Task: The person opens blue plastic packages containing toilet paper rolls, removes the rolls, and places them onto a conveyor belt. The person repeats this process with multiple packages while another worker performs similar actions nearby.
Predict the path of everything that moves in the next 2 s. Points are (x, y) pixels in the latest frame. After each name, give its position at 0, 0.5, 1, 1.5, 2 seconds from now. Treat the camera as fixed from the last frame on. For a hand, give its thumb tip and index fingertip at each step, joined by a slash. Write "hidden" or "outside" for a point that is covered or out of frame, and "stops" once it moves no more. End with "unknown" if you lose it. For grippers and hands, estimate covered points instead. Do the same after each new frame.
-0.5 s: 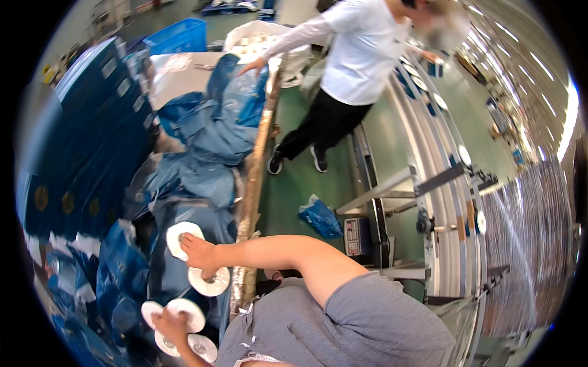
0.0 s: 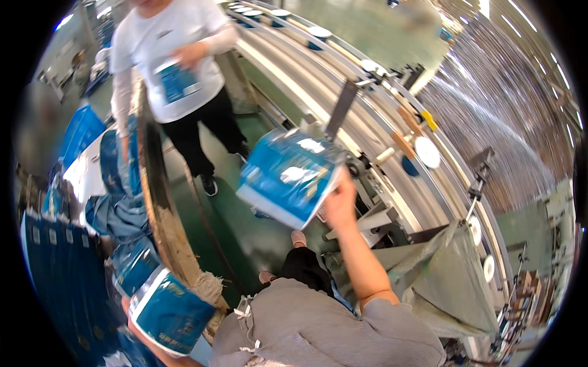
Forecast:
pair of blue-wrapped toilet paper rolls: (290, 177) (434, 151) (421, 158) (380, 88) (380, 88)
pair of blue-wrapped toilet paper rolls: (161, 298) (423, 139) (428, 121) (430, 128) (427, 131)
left hand: (130, 301)/(137, 291) (400, 114)/(402, 103) (441, 124)/(433, 111) (443, 141)/(437, 126) (427, 131)/(427, 128)
right hand: (318, 190)/(320, 174) (424, 138)/(429, 143) (414, 148)/(420, 155) (386, 137)/(394, 128) (355, 140)/(359, 127)

